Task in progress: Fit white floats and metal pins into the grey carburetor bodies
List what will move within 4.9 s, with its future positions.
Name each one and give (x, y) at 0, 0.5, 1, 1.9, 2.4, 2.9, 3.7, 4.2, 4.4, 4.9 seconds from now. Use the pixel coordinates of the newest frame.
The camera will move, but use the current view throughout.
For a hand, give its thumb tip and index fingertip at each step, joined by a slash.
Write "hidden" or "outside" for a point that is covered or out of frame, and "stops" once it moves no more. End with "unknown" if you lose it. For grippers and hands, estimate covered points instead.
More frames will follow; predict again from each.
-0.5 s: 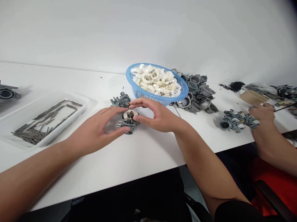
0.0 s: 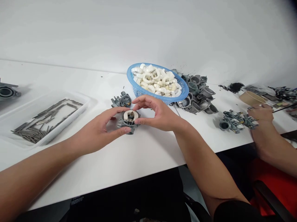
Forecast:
white plastic float: (131, 115) (130, 116) (129, 116) hidden hidden hidden (128, 118) (128, 118) (128, 118) (125, 115)
thin metal pin: hidden hidden hidden hidden hidden hidden hidden (154, 100) (146, 101) (134, 111)
right hand: (135, 124)/(132, 105) (133, 122)/(130, 108) (133, 123)/(129, 109) (59, 107)/(50, 104) (81, 109)/(77, 108) (61, 102)/(67, 105) (149, 97)/(150, 108) (150, 99)/(152, 105) (147, 102)/(148, 106) (135, 114)/(136, 111)

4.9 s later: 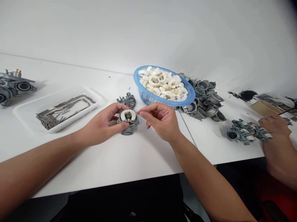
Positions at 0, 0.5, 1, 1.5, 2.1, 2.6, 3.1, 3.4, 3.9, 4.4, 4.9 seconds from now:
thin metal pin: (137, 113) (133, 120) (132, 120) (131, 120) (131, 120) (131, 121) (130, 121) (130, 122) stops
left hand: (130, 121)/(129, 111) (127, 119)/(127, 110) (128, 120)/(128, 111) (129, 120)/(127, 111) (128, 120)/(127, 111) (127, 123)/(128, 113) (127, 122)/(129, 113) (125, 123)/(128, 113) stops
right hand: (138, 115)/(140, 113) (134, 121)/(135, 118) (133, 121)/(137, 117) (133, 122)/(138, 118) (133, 123)/(138, 118) (131, 126)/(136, 120) (130, 127)/(136, 118) (130, 126)/(136, 119) (129, 128)/(136, 121) (128, 128)/(135, 121) (130, 124)/(133, 123)

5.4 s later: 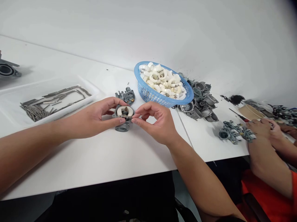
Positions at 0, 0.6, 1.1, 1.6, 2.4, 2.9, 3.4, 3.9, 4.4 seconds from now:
right hand: (132, 120)/(136, 117) (132, 120)/(134, 118) (132, 119)/(136, 117) (135, 118)/(136, 119) (133, 118)/(139, 114) (131, 117)/(138, 115) (131, 119)/(135, 115) (119, 137)/(126, 102) (120, 136)/(124, 107)

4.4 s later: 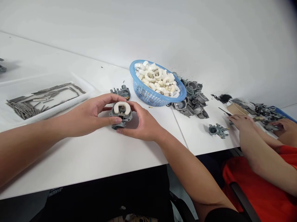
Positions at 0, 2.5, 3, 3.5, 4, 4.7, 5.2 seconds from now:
grey carburetor body: (121, 116) (230, 135) (231, 134) (238, 137) hidden hidden hidden
grey carburetor body: (121, 93) (121, 93) (121, 93) (121, 93) (121, 96) (116, 105) (120, 108)
right hand: (116, 132)/(120, 104) (223, 131)/(234, 132) (228, 132)/(239, 133) (212, 150)/(221, 143) (112, 107)/(126, 84) (110, 113)/(115, 86) (117, 117)/(116, 103)

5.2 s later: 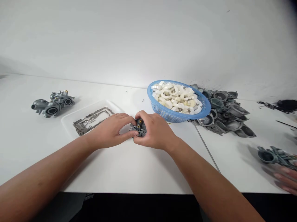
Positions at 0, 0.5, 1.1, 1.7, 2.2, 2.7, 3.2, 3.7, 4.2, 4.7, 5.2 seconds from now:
white plastic float: hidden hidden hidden hidden hidden (173, 101) (138, 112) (137, 115) (134, 113) (139, 115) (139, 119)
left hand: (138, 134)/(135, 129) (138, 140)/(137, 126) (139, 137)/(136, 126) (140, 132)/(135, 123) (139, 131)/(134, 123) (138, 131)/(136, 122) (134, 122)/(132, 107) (133, 121)/(137, 117) (127, 115)/(131, 109) (136, 123)/(135, 110) (139, 130)/(139, 114)
right hand: (136, 135)/(135, 123) (160, 103)/(161, 108) (181, 101)/(183, 103) (179, 103)/(180, 105) (176, 107)/(176, 108) (168, 98)/(166, 96) (139, 119)/(137, 113) (137, 123)/(138, 111) (140, 120)/(134, 114) (143, 119)/(139, 118) (142, 127)/(138, 110)

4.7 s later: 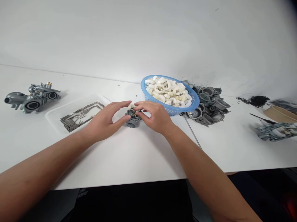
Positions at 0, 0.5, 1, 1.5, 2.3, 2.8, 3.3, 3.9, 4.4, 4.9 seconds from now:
white plastic float: (133, 108) (134, 112) (134, 111) (133, 112) (134, 111) (133, 112) (132, 114) (131, 113) hidden hidden
left hand: (131, 116)/(130, 103) (133, 123)/(133, 108) (133, 122)/(132, 108) (134, 121)/(133, 108) (134, 120)/(134, 109) (134, 117)/(133, 110) (136, 119)/(135, 112) (136, 118)/(137, 111) unknown
right hand: (138, 112)/(134, 111) (137, 120)/(133, 103) (136, 114)/(139, 91) (135, 117)/(132, 102) (136, 115)/(132, 108) (136, 117)/(134, 100) (137, 115)/(137, 96) (117, 84)/(121, 85) (95, 110)/(87, 109) (95, 113)/(93, 113)

